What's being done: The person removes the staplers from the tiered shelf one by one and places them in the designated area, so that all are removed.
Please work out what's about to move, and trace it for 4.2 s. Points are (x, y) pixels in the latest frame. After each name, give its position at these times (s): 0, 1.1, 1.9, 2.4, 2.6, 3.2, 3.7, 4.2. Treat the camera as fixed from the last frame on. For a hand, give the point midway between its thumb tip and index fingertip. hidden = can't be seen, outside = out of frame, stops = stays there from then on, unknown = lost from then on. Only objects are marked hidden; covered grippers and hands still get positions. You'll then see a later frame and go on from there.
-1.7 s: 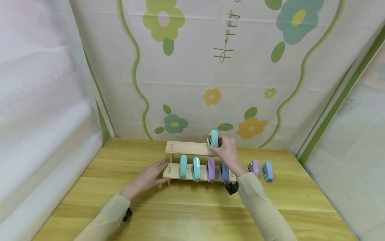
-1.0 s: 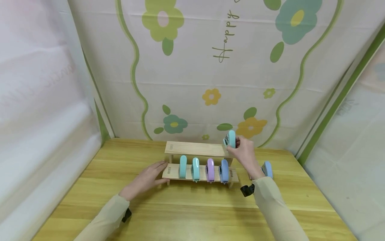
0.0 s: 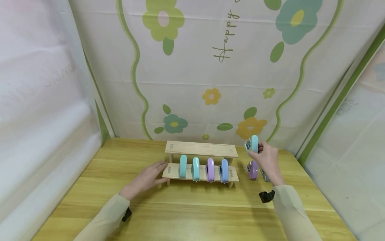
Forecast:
mint green mini stapler: (253, 144) (273, 155) (282, 162) (283, 164) (285, 166) (284, 169) stops
right hand: (254, 150) (275, 162) (285, 168) (287, 171) (287, 173) stops

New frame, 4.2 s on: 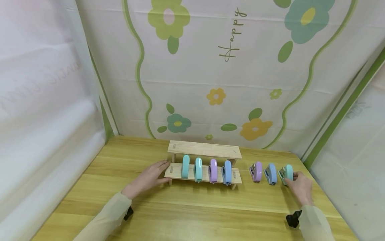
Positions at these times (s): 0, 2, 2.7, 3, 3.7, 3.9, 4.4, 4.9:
right hand: (292, 179) (290, 174) (270, 173) (260, 176) (240, 178) (236, 178) (230, 177) (226, 176)

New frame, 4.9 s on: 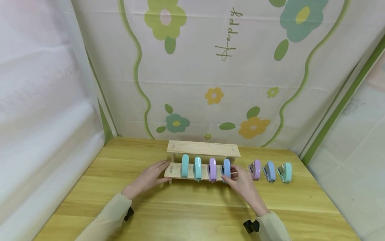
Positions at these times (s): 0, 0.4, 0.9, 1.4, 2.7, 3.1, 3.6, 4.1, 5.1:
blue mini stapler: (226, 169) (226, 169) (226, 169) (227, 170) (240, 173) (247, 176) (255, 179) (260, 185) (262, 191)
right hand: (225, 174) (224, 174) (225, 174) (227, 175) (243, 178) (249, 180) (257, 185) (263, 190) (265, 195)

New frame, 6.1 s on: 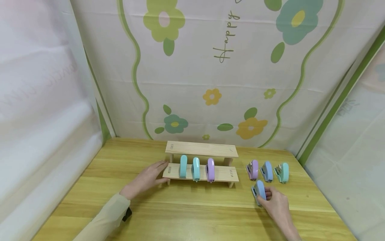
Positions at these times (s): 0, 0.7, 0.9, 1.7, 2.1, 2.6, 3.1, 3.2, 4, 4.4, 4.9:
right hand: (262, 196) (262, 197) (262, 198) (263, 192) (259, 185) (248, 179) (232, 176) (228, 176) (212, 173) stops

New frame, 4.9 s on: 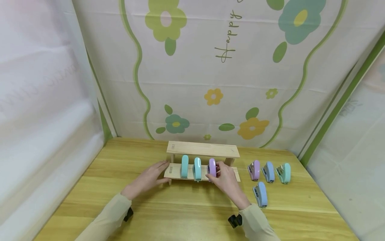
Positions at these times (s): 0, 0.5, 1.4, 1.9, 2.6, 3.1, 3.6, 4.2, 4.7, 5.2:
purple mini stapler: (212, 169) (212, 169) (216, 168) (226, 167) (240, 169) (254, 171) (265, 175) (273, 178) (279, 183) (279, 187)
right hand: (210, 172) (212, 172) (217, 173) (227, 172) (243, 173) (257, 176) (268, 180) (276, 183) (281, 189) (282, 192)

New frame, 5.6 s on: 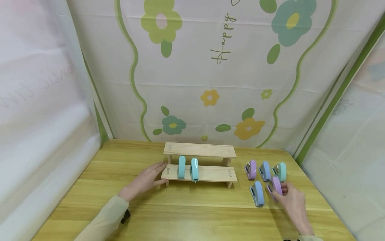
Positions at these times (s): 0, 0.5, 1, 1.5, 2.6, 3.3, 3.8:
purple mini stapler: (275, 188) (275, 189) (275, 190) (275, 191) (274, 192) (273, 196) (273, 196)
right hand: (278, 192) (278, 193) (278, 194) (279, 195) (278, 197) (277, 184) (264, 177)

